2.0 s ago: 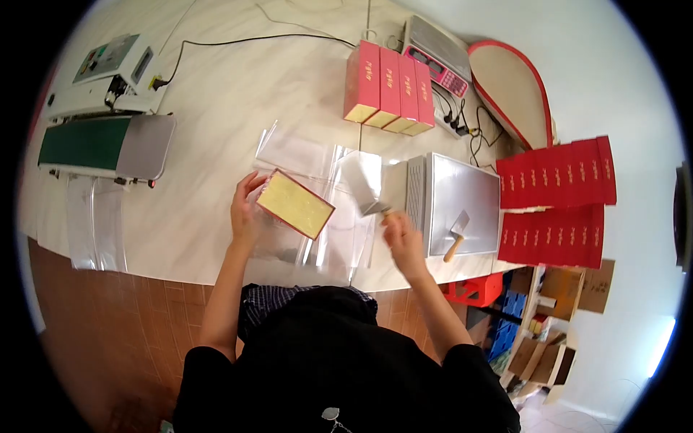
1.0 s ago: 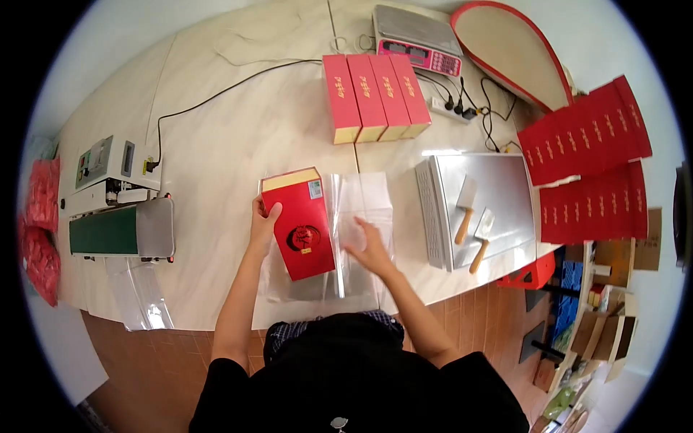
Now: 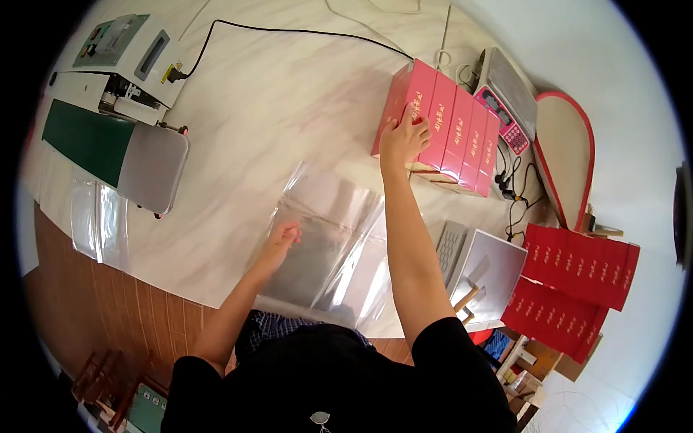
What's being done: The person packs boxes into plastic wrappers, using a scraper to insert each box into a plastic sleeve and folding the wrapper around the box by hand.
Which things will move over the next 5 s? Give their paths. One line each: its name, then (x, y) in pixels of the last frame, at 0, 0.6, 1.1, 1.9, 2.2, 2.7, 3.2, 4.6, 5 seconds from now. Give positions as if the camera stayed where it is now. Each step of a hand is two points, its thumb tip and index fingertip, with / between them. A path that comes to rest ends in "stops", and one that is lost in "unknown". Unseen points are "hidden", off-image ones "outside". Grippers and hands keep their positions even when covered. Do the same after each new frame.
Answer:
red gift box with gold ends: (409, 106) (409, 125) stops
red gift box with gold ends: (590, 333) (590, 333) (590, 333) (593, 332) (590, 339) (550, 338) (440, 342) (367, 342) (373, 315)
left hand: (293, 230)/(300, 226) (319, 251)/(325, 247) (422, 302)/(421, 295) (476, 341)/(476, 338) (473, 346)/(474, 342) (510, 356)/(503, 365) (441, 340)/(448, 332) (313, 180)/(310, 169) (305, 179)/(304, 161)
right hand: (394, 120)/(409, 106) (471, 338)/(486, 338) (544, 360)/(544, 370) (587, 355)/(578, 350) (585, 359)/(582, 352) (523, 390)/(528, 370) (496, 368)/(496, 337) (362, 361)/(402, 347) (368, 334)/(408, 321)

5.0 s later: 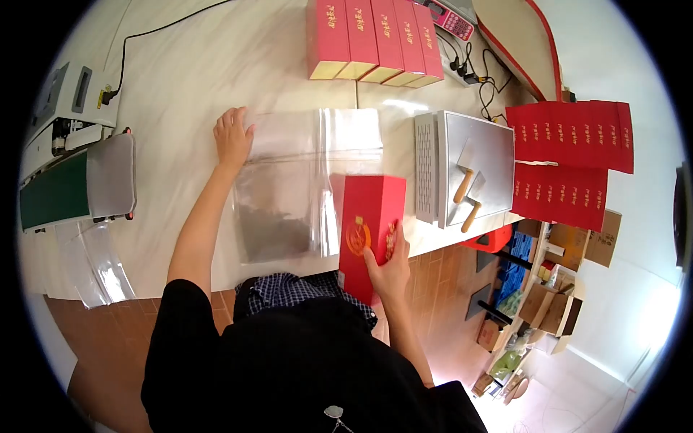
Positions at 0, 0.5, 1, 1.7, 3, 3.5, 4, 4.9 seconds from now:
red gift box with gold ends: (370, 233) (318, 184) stops
clear plastic wrapper sheet: (298, 204) (288, 204) (290, 202) (287, 208) (289, 207) (285, 205) (282, 209) (304, 192)
left hand: (251, 125)/(244, 108) (257, 176)/(238, 149) (254, 178)/(262, 158) (261, 187)/(250, 162) (272, 187)/(271, 163) (262, 208)/(244, 185) (265, 222)/(258, 212) (293, 148)/(281, 120)
right hand: (366, 250)/(403, 221) (300, 199)/(320, 164) (286, 213)/(286, 181) (272, 249)/(269, 222) (277, 251)/(269, 221) (276, 248)/(268, 222) (271, 272)/(271, 232) (327, 256)/(328, 263)

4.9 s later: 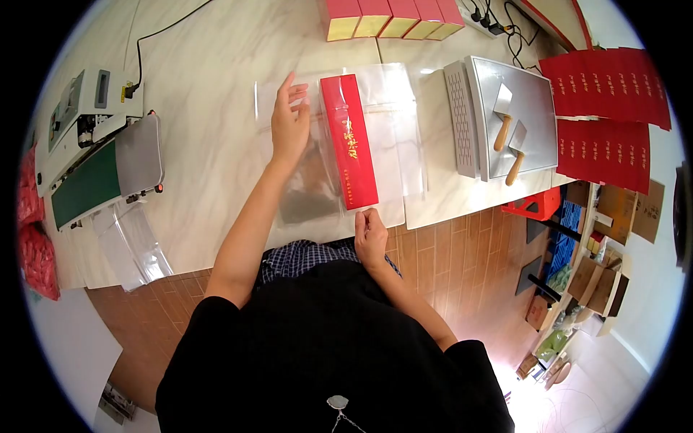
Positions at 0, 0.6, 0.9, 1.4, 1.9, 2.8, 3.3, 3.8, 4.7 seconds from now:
red gift box with gold ends: (349, 141) (350, 141) (351, 138) (359, 140) (411, 84) (351, 177) (351, 181) (351, 177) (347, 167)
clear plastic wrapper sheet: (330, 146) (346, 147) (347, 142) (352, 147) (398, 90) (348, 160) (350, 152) (351, 158) (354, 169)
left hand: (310, 98)/(294, 74) (343, 125)/(316, 102) (344, 125)/(315, 104) (304, 142)/(311, 141) (263, 167)/(284, 163) (272, 150)/(271, 151) (324, 101)/(318, 106) (329, 135)/(339, 127) (331, 172)/(340, 152)
right hand: (358, 212)/(361, 220) (375, 214)/(376, 215) (333, 159)/(346, 127) (354, 151)/(380, 120) (417, 112)/(444, 57) (370, 184)/(341, 172) (370, 187)/(342, 175) (367, 184)/(341, 169) (369, 167)/(354, 147)

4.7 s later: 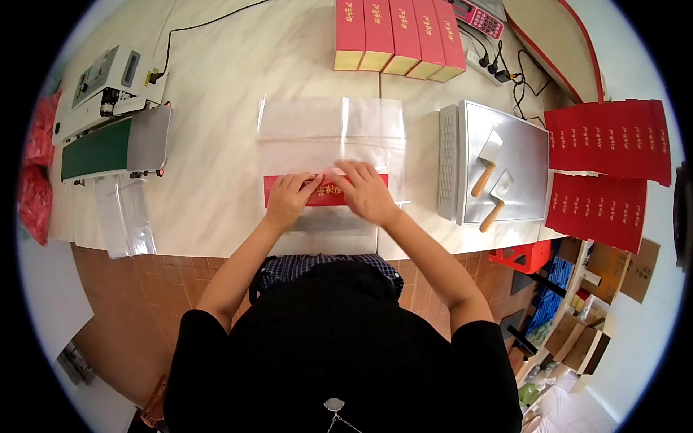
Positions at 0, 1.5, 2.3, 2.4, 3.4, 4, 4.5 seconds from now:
left hand: (308, 192)/(319, 175) (317, 203)/(323, 180) (307, 207)/(305, 201) (307, 206)/(305, 201) (307, 212)/(305, 203) (310, 207)/(307, 196) (276, 205)/(270, 199)
right hand: (343, 193)/(330, 172) (353, 207)/(349, 181) (410, 198)/(409, 197) (411, 191)/(408, 191) (403, 182)/(402, 183) (344, 206)/(343, 198) (339, 199)/(339, 196)

